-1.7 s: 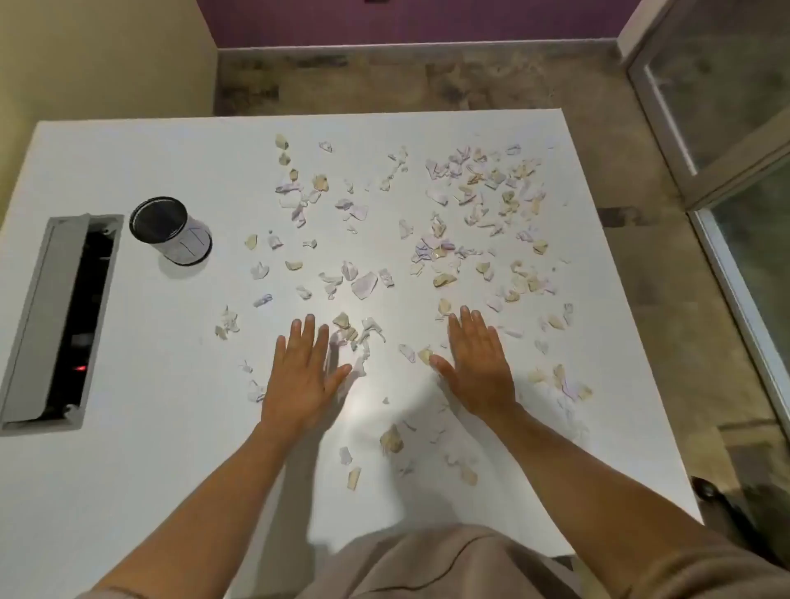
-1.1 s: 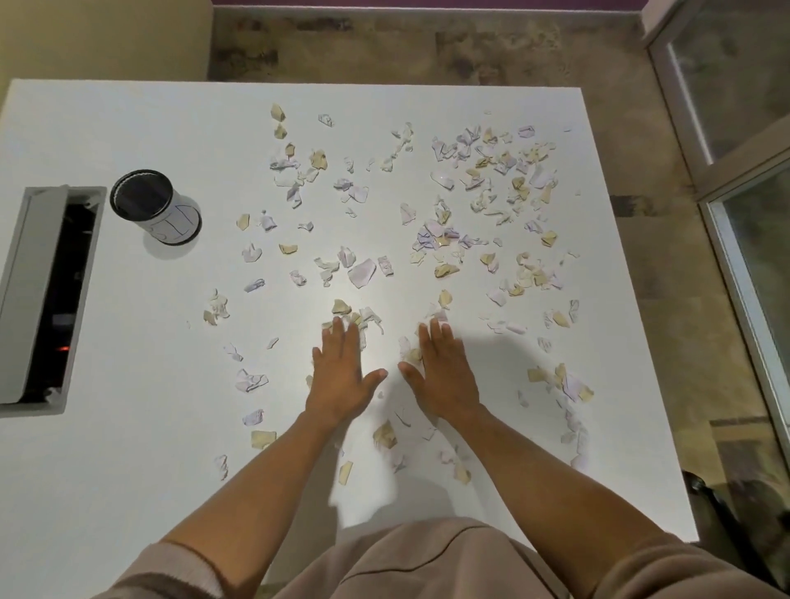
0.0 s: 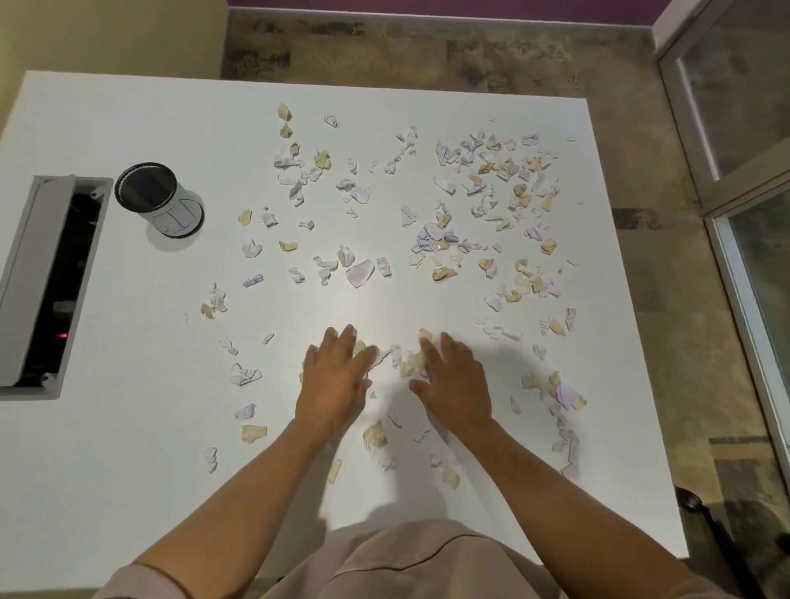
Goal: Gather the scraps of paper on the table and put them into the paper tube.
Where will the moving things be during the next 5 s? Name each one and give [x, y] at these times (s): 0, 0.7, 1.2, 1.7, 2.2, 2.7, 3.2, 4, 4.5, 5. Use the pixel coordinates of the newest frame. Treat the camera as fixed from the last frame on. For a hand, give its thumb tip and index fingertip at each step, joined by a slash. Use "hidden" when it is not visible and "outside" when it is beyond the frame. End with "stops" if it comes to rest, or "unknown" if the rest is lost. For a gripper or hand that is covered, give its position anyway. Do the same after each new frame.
bunch of white paper scraps: [370, 357] [374, 364] [350, 354] [233, 286] [133, 172] [150, 186] [151, 201] stops
bunch of yellow and white paper scraps: [413, 363] [402, 355] [392, 350] [263, 276] [183, 191] [157, 168] [162, 195] stops
bunch of pale paper scraps: [214, 301] [214, 301] [214, 301] [214, 301] [214, 301] [214, 301] [214, 301] [230, 306] [248, 288] [263, 338]
bunch of lilac and white paper scraps: [349, 268] [349, 268] [349, 268] [349, 268] [349, 268] [349, 268] [349, 268] [313, 270] [286, 284] [277, 332]
left hand: [363, 382]/[368, 357] [361, 367]/[366, 375] [336, 355]/[338, 345] [219, 282]/[214, 272] [120, 161]/[109, 151] [120, 166]/[129, 156] [98, 206]/[112, 197] [237, 315]/[216, 284] [255, 297]/[246, 263] [263, 359]/[266, 322]
right hand: [412, 381]/[426, 342] [435, 401]/[421, 390] [388, 348]/[387, 347] [254, 276]/[256, 270] [169, 189]/[173, 184] [142, 163]/[136, 162] [181, 182]/[161, 169] [299, 271]/[331, 247] [292, 273]/[297, 253] [279, 336]/[278, 311]

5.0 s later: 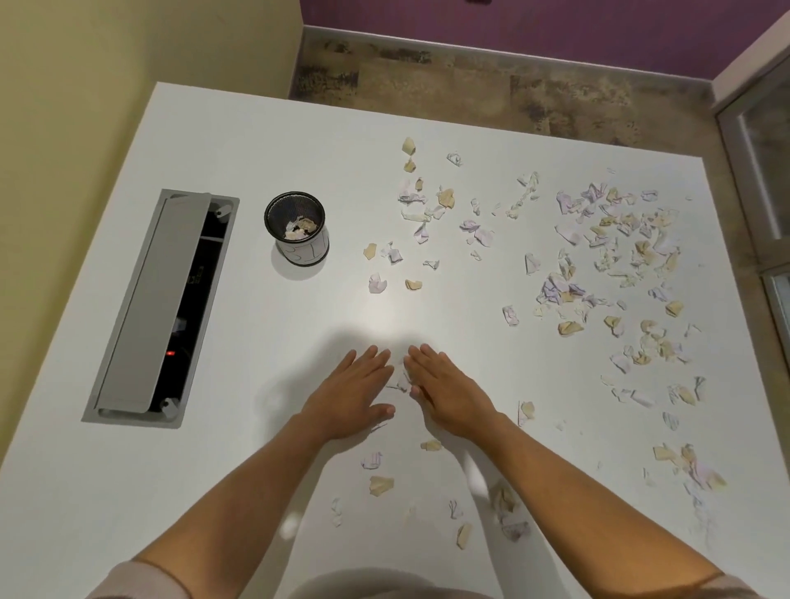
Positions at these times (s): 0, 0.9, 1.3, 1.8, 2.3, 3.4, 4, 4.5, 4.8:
bunch of pale paper scraps: [388, 380] [383, 399] [386, 398] [345, 324] [293, 201] [295, 226] stops
bunch of lilac and white paper scraps: [406, 377] [405, 386] [406, 392] [379, 317] [339, 228] [302, 224] stops
bunch of lilac and yellow paper scraps: hidden hidden hidden hidden hidden hidden [382, 270] [374, 319] [377, 318]
left hand: [395, 405]/[392, 363] [386, 404]/[383, 404] [382, 397]/[380, 405] [348, 330]/[348, 325] [296, 202]/[292, 200] [323, 328]/[324, 313] [358, 367]/[342, 332] stops
right hand: [413, 383]/[407, 354] [409, 406]/[406, 398] [416, 397]/[415, 417] [377, 331]/[374, 324] [335, 242]/[334, 231] [365, 232]/[340, 215] [402, 268]/[420, 241] [379, 321]/[374, 300] [370, 265]/[371, 240]

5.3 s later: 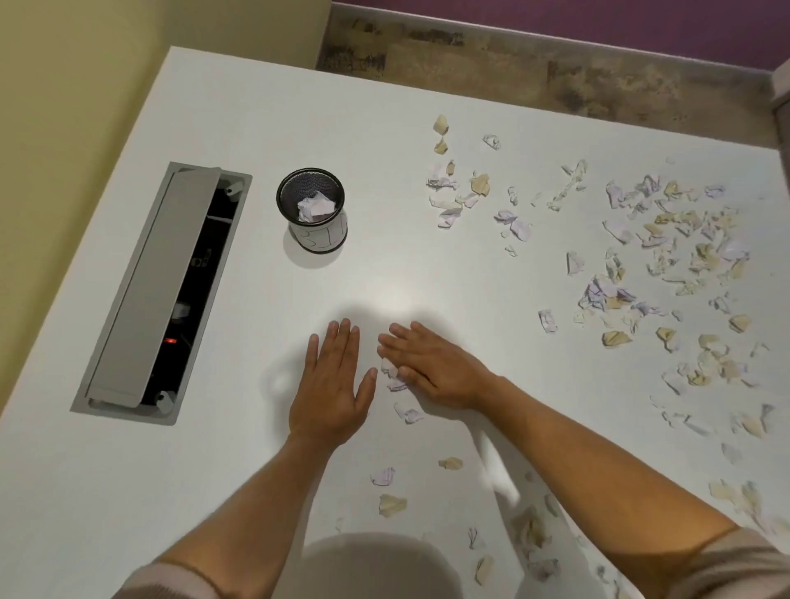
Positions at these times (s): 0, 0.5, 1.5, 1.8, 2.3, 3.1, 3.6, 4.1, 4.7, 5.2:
bunch of lilac and yellow paper scraps: [393, 372] [415, 408] [417, 433] [410, 444] [408, 445] [408, 445] [408, 445] [408, 445] [408, 445] [411, 438]
bunch of yellow and white paper scraps: hidden hidden hidden [530, 527] [530, 527] [530, 527] [525, 534] [513, 510] [505, 510] [483, 480]
left hand: [369, 371]/[352, 328] [391, 412]/[377, 362] [433, 477]/[446, 428] [426, 483]/[396, 425] [390, 554]/[359, 486] outside/[446, 573] [452, 588]/[464, 523] [414, 576]/[409, 546] [405, 563]/[403, 511] [434, 518]/[444, 433]
right hand: [399, 365]/[383, 343] [498, 415]/[508, 386] [471, 488]/[480, 439] [521, 506]/[551, 471] [534, 588]/[591, 525] outside/[520, 583] outside/[480, 533] outside/[637, 580] [497, 562]/[538, 499] [468, 531]/[485, 462]

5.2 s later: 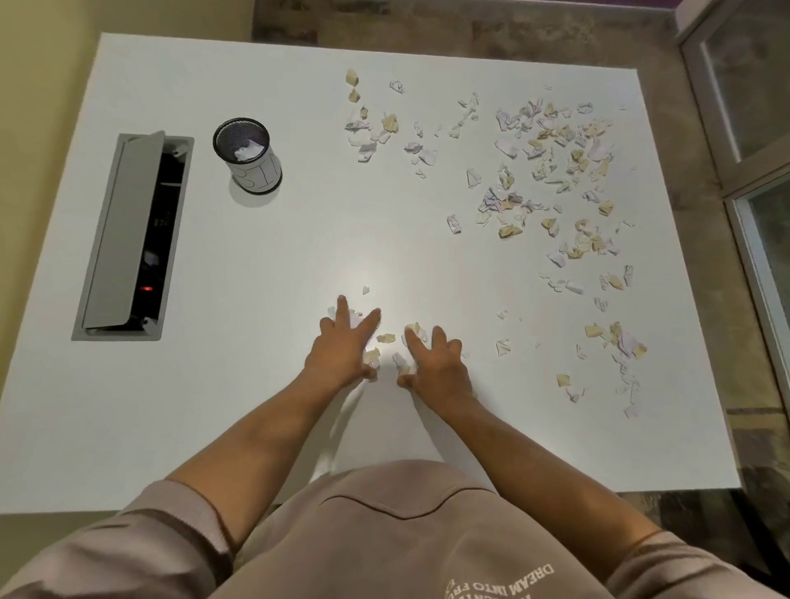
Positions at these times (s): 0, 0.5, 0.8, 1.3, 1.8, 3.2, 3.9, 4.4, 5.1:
bunch of lilac and yellow paper scraps: [354, 327] [369, 348] [367, 346] [342, 301] [252, 177] [240, 147] stops
bunch of yellow and white paper scraps: [411, 346] [394, 343] [391, 340] [379, 305] [310, 176] [252, 146] stops
small bunch of cream paper scraps: hidden hidden hidden hidden hidden [360, 298] [360, 298] [391, 339] [397, 350]
small bunch of white paper scraps: hidden hidden hidden hidden hidden hidden [501, 346] [501, 346] [478, 389]
left hand: [375, 376]/[375, 313] [365, 350]/[368, 350] [361, 350]/[363, 357] [336, 305]/[339, 297] [257, 174]/[252, 167] [286, 260]/[269, 230] [332, 282]/[322, 254] [397, 347]/[387, 301] [397, 389]/[366, 340]
right hand: [402, 382]/[411, 332] [403, 365]/[393, 349] [414, 359]/[405, 370] [376, 296]/[377, 289] [303, 171]/[307, 160] [265, 126]/[236, 115] [393, 245]/[389, 233] [434, 348]/[457, 323] [480, 355]/[512, 329]

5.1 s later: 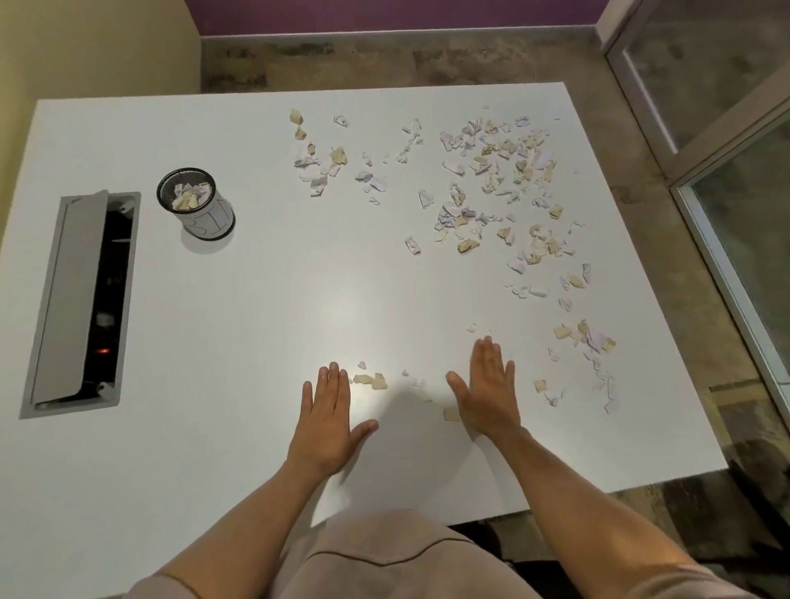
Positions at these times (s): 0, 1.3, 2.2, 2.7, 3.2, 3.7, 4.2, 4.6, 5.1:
small bunch of cream paper scraps: [369, 379] [414, 409] [405, 396] [401, 402] [406, 412] [399, 409] [391, 400] [341, 357] [222, 249]
small bunch of white paper scraps: [457, 408] [443, 412] [418, 404] [409, 412] [418, 411] [410, 408] [414, 392] [385, 348] [271, 244]
left hand: [373, 420]/[337, 373] [403, 434]/[398, 373] [383, 410]/[384, 398] [404, 429]/[370, 393] [402, 436]/[401, 381] [401, 411]/[401, 417] [392, 402]/[400, 411] [345, 362]/[345, 360] [225, 249]/[218, 245]
right hand: [454, 372]/[482, 341] [442, 416]/[448, 373] [427, 407]/[428, 385] [424, 406]/[403, 371] [417, 423]/[420, 385] [428, 410]/[418, 409] [417, 391]/[412, 395] [384, 346]/[383, 341] [262, 241]/[262, 232]

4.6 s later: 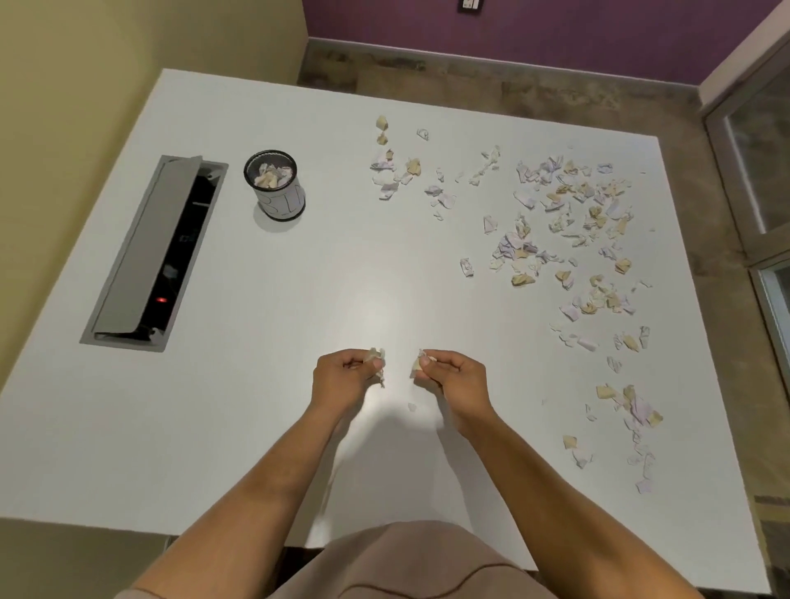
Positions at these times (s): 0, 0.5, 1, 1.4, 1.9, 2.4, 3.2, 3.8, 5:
small bunch of cream paper scraps: [375, 361] [291, 232] [269, 168] [271, 176] stops
small bunch of white paper scraps: [420, 363] [337, 238] [301, 175] [281, 173] stops
tiny white paper scraps: hidden hidden hidden hidden hidden [408, 414] hidden hidden [424, 433]
left hand: [379, 367]/[379, 365] [295, 233]/[290, 228] [265, 160]/[253, 146] [244, 185]/[244, 176] [308, 296]/[310, 290] [375, 411]/[374, 374] [403, 449]/[409, 427] [385, 448]/[393, 454] [421, 438]/[417, 426]
right hand: [421, 360]/[420, 355] [331, 233]/[333, 224] [286, 167]/[289, 161] [278, 161]/[274, 142] [361, 237]/[344, 223] [439, 388]/[428, 368] [460, 440]/[459, 406] [430, 480]/[461, 429] [442, 449]/[417, 434]

